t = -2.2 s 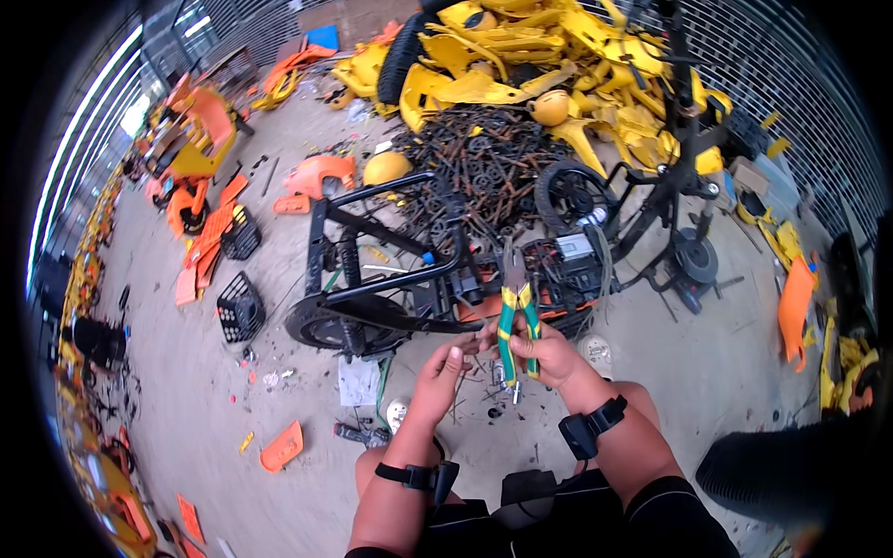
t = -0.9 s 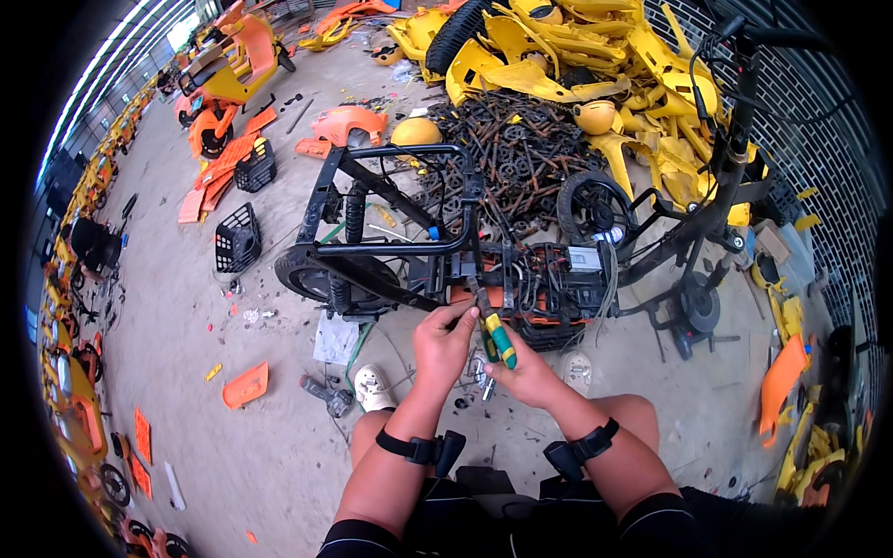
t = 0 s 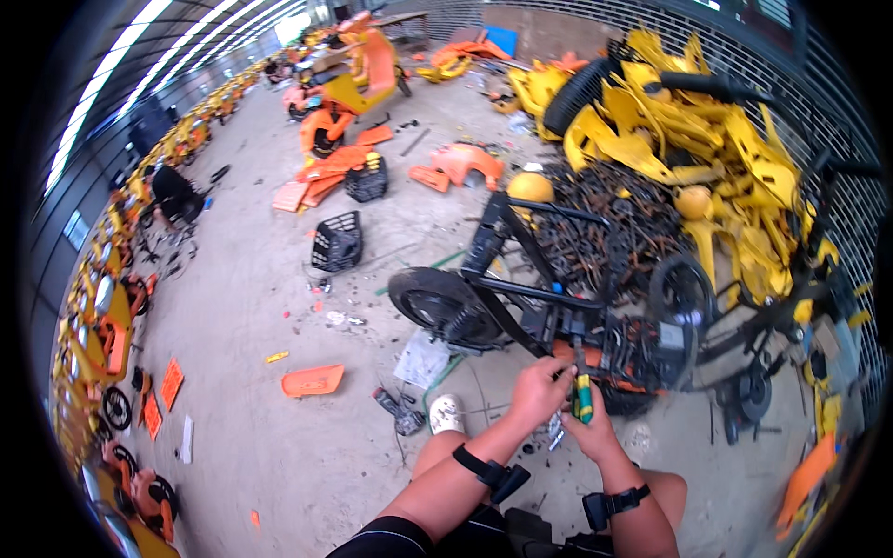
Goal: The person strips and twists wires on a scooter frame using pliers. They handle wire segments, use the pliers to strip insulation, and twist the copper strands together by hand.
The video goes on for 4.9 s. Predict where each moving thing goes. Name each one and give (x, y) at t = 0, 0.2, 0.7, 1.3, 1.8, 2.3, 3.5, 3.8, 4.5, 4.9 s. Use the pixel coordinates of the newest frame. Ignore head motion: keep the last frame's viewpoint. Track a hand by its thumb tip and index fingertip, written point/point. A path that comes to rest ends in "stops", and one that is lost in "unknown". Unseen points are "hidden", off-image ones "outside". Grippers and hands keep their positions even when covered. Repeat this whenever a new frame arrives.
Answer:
green and yellow pliers: (583, 381) (568, 379) (574, 371) (579, 369) (569, 380) (587, 377) (625, 388) (591, 393) (581, 391) (589, 381)
left hand: (573, 371)/(571, 366) (557, 370)/(553, 366) (565, 362)/(560, 358) (567, 357)/(563, 354) (555, 367)/(549, 367) (575, 367)/(568, 367) (551, 344)/(550, 342) (563, 361)/(562, 355) (556, 358)/(562, 355) (568, 351)/(572, 351)
right hand: (563, 416)/(580, 381) (552, 414)/(559, 387) (561, 401)/(566, 380) (566, 396)/(571, 381) (560, 410)/(564, 396) (579, 418)/(578, 398) (614, 416)/(611, 397) (591, 432)/(578, 412) (592, 433)/(566, 402) (601, 428)/(569, 395)

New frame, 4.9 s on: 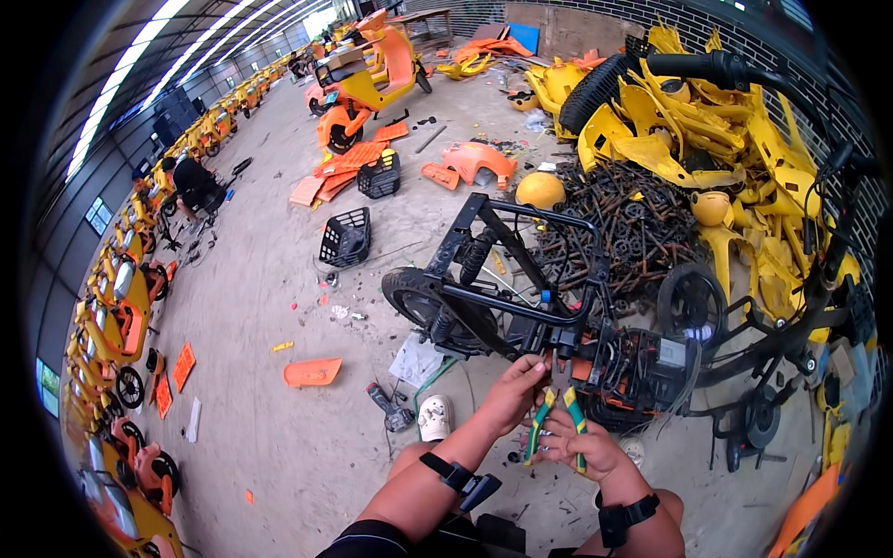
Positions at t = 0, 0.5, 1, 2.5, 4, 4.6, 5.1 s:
green and yellow pliers: (561, 399) (557, 388) (554, 388) (557, 396) (557, 398) (552, 399) (559, 419)
thin black wire segment: (538, 373) (541, 371) (525, 376) (531, 387) (526, 389) (522, 394) (526, 404)
left hand: (540, 364)/(546, 365) (537, 370)/(539, 368) (517, 375)/(519, 371) (528, 388)/(528, 378) (528, 388)/(528, 377) (526, 385)/(526, 384) (524, 407)/(521, 407)
right hand: (567, 451)/(540, 411) (553, 434)/(543, 401) (546, 433)/(544, 405) (570, 424)/(578, 369) (566, 412)/(578, 375) (565, 429)/(577, 387) (569, 442)/(571, 415)

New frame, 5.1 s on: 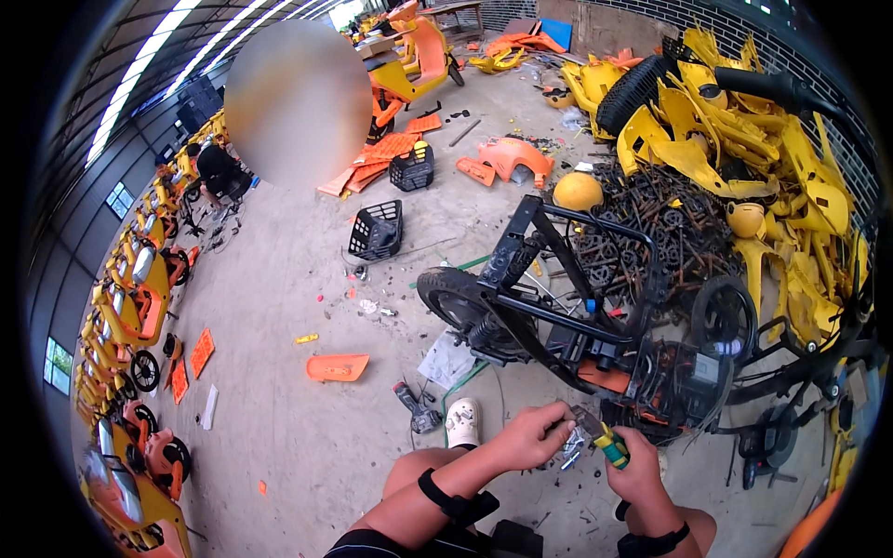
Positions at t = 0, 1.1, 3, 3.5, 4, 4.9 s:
green and yellow pliers: (601, 437) (618, 402) (666, 391) (609, 423) stops
thin black wire segment: (573, 423) (569, 437) (561, 434) (577, 433) (583, 424) (586, 410)
left hand: (572, 426)/(568, 425) (585, 383)/(585, 381) (569, 397)/(575, 397) (582, 410)/(590, 412) (585, 419)/(585, 417) (589, 412)/(590, 404)
right hand: (609, 460)/(614, 433) (602, 432)/(602, 418) (641, 432)/(648, 401) (605, 458)/(616, 411) (622, 457)/(639, 401) (621, 449)/(633, 407)

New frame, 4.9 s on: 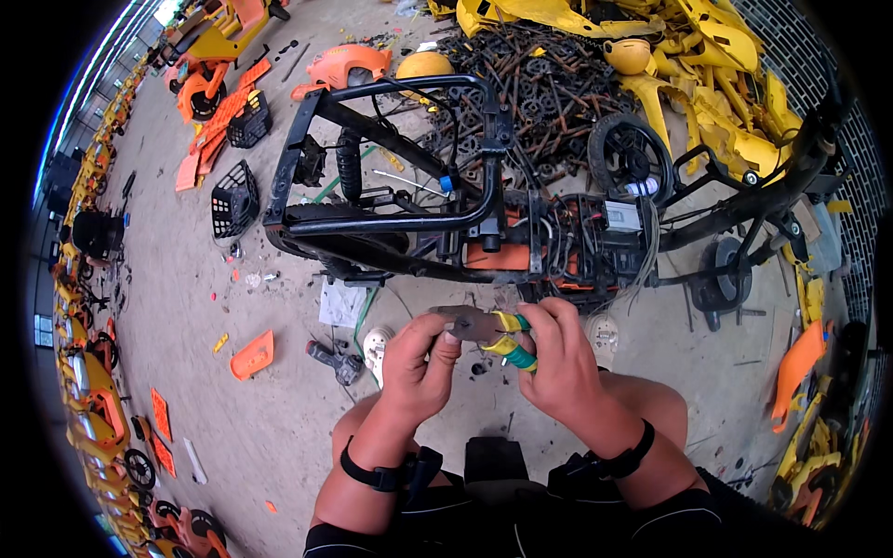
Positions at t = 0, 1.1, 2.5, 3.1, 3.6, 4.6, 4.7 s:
green and yellow pliers: (498, 331) (623, 271) (488, 291) (507, 295) (522, 289) (469, 309) (472, 305)
thin black wire segment: (452, 331) (393, 317) hidden hidden hidden hidden hidden
left hand: (456, 333)/(455, 320) (389, 325)/(393, 315) (462, 281)/(460, 268) (487, 300)/(486, 285) (507, 294)/(502, 278) (439, 303)/(434, 288) (443, 302)/(438, 290)
right hand: (529, 356)/(519, 306) (597, 306)/(597, 261) (493, 350)/(480, 310) (509, 352)/(484, 309) (523, 349)/(503, 320) (475, 366)/(454, 328) (481, 364)/(457, 325)

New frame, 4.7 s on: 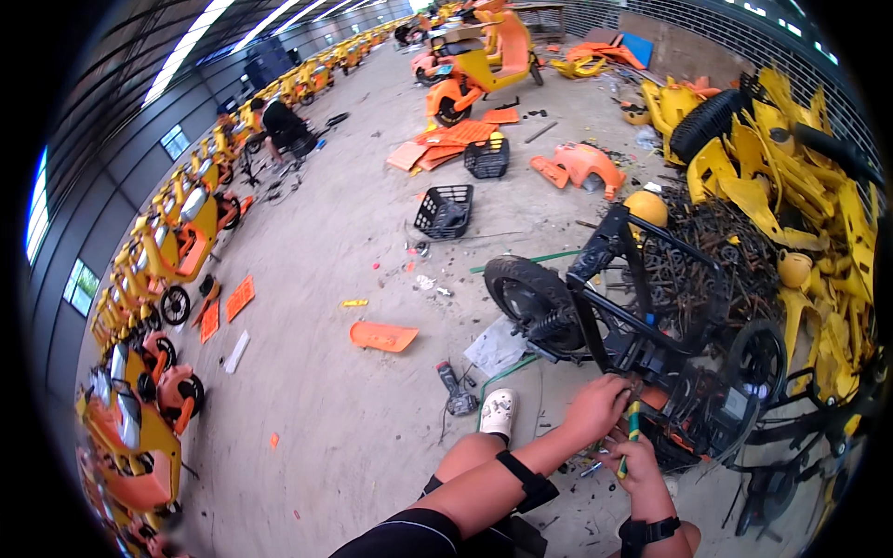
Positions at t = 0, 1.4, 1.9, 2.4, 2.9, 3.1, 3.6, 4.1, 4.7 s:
green and yellow pliers: (633, 410) (630, 403) (654, 416) (678, 440) (671, 438) (661, 423) (633, 409) (668, 419) (678, 418)
left hand: (626, 396)/(627, 387) (607, 389)/(608, 380) (642, 404)/(642, 396) (687, 419)/(687, 412) (669, 425)/(672, 417) (651, 408)/(653, 401) (627, 399)/(628, 390) (660, 407)/(661, 396) (666, 407)/(666, 395)
right hand: (615, 452)/(612, 419) (608, 446)/(627, 412) (639, 457)/(643, 427) (656, 475)/(663, 453) (643, 472)/(653, 451) (630, 459)/(646, 433) (621, 447)/(643, 405) (659, 457)/(677, 411) (665, 458)/(681, 417)

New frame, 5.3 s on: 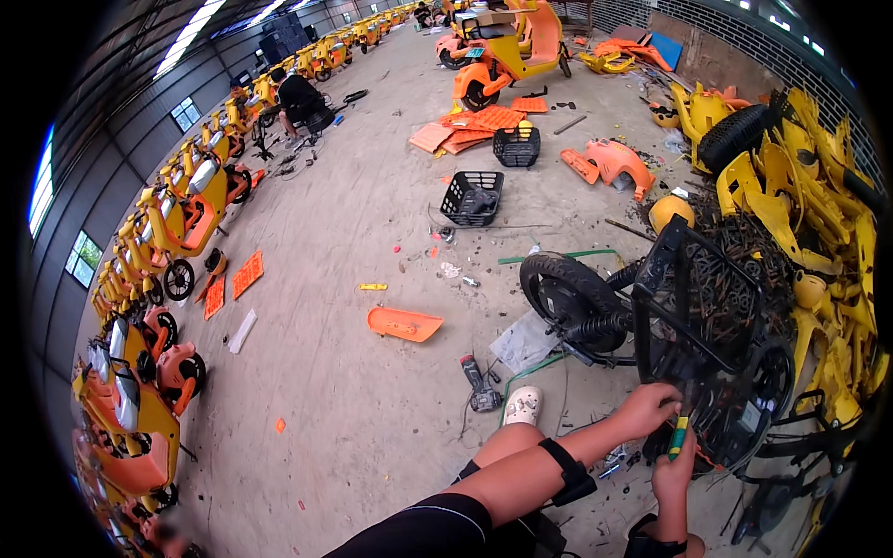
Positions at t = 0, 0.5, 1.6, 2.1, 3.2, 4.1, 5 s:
green and yellow pliers: (682, 421) (674, 419) (711, 436) (697, 426) (686, 434) (686, 436) (684, 429)
thin black wire segment: hidden hidden (712, 420) (683, 418) (673, 426) (675, 429) (677, 415)
left hand: (677, 406)/(678, 398) (671, 404)/(672, 394) (709, 423)/(713, 412) (688, 418)/(691, 409) (676, 423)/(678, 415) stops
right hand: (669, 459)/(688, 422) (657, 456)/(677, 419) (697, 470)/(733, 427) (683, 464)/(729, 416) (676, 469)/(720, 425) (674, 466)/(715, 428) (671, 463)/(704, 426)

